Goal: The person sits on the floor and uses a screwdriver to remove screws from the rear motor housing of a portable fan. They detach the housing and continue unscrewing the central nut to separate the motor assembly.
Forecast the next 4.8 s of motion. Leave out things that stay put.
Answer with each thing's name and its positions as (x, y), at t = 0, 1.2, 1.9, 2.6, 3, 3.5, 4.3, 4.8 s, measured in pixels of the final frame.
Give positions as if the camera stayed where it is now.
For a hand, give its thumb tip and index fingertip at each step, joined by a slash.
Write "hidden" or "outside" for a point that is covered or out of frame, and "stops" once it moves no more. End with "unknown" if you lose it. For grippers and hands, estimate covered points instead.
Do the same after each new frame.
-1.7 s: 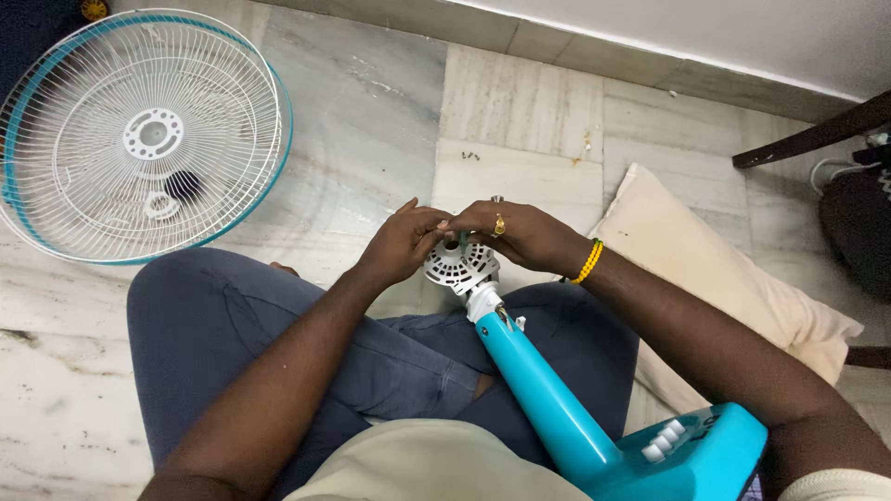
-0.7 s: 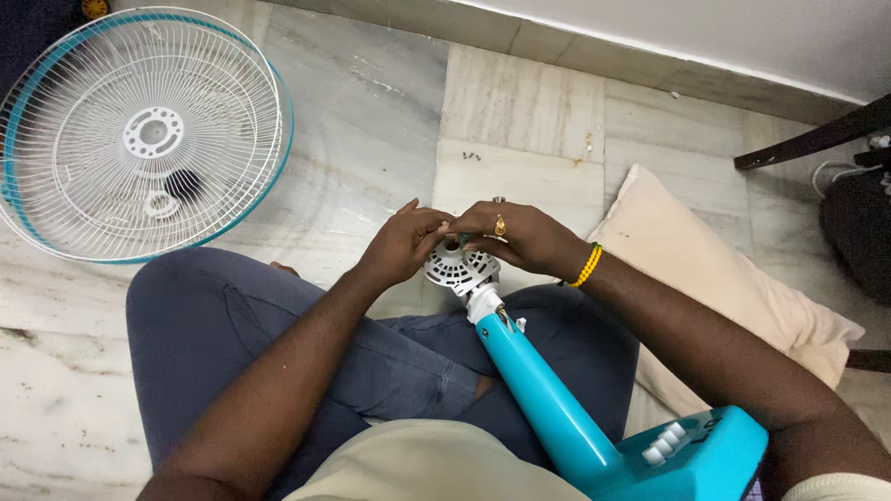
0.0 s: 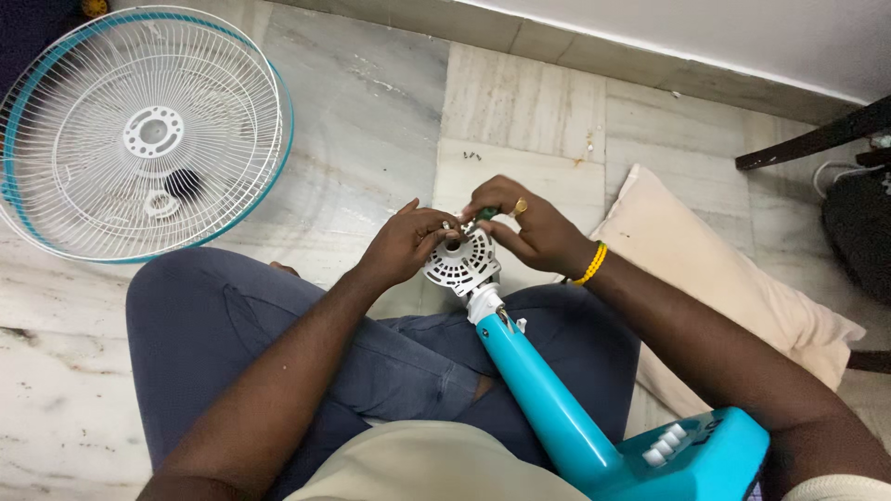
green-handled screwdriver: (482, 216) (486, 258) (477, 259) (483, 260) (483, 259) (473, 257) (479, 258) (470, 255)
right hand: (481, 228)/(471, 213) (488, 268)/(470, 261) (484, 256)/(467, 254) (492, 257)/(473, 257) (492, 257)/(472, 255) (485, 256)/(468, 253) stops

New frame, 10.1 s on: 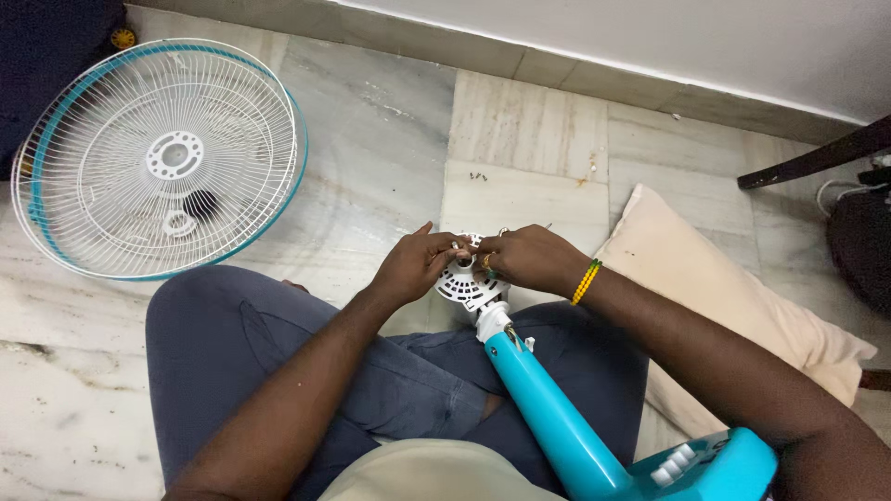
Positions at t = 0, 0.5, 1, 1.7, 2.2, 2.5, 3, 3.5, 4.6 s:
right hand: (498, 272)/(484, 267) (493, 271)/(477, 270) (493, 270)/(482, 266) (494, 285)/(485, 276) (494, 286)/(491, 276) (493, 286)/(492, 276) (492, 284)/(492, 278) (496, 289)/(489, 277) (504, 301)/(496, 277)

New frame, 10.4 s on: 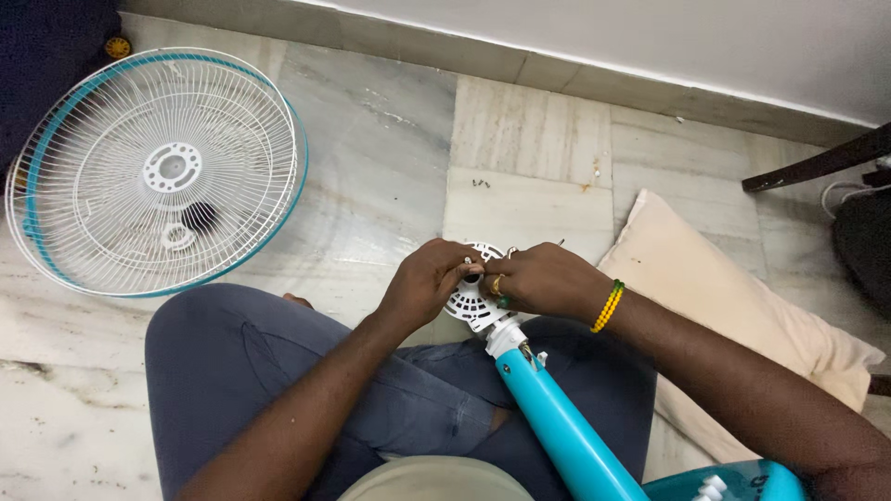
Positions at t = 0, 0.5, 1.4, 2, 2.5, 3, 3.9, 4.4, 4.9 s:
green-handled screwdriver: (501, 298) (503, 295) (498, 298) (498, 297) (499, 296) (514, 297) (540, 305) (538, 288) (541, 286)
right hand: (502, 306)/(492, 292) (501, 307)/(496, 288) (502, 296)/(491, 285) (500, 304)/(495, 285) (500, 304)/(486, 291) (496, 300)/(492, 285) (514, 306)/(501, 294) (511, 298)/(502, 289) (515, 285)/(506, 279)

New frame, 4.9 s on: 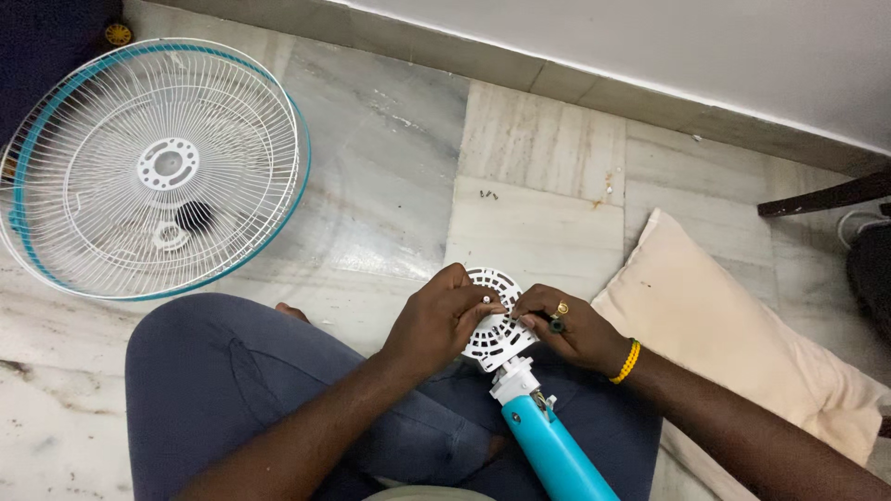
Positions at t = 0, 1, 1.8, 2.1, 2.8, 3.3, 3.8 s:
green-handled screwdriver: (554, 324) (541, 329) (525, 325) (536, 320) (540, 327) stops
right hand: (527, 321)/(517, 313) (514, 341)/(503, 330) (519, 339)/(498, 326) (512, 334)/(505, 327) (516, 343)/(509, 333) (514, 345)/(502, 335) (511, 348)/(499, 336)

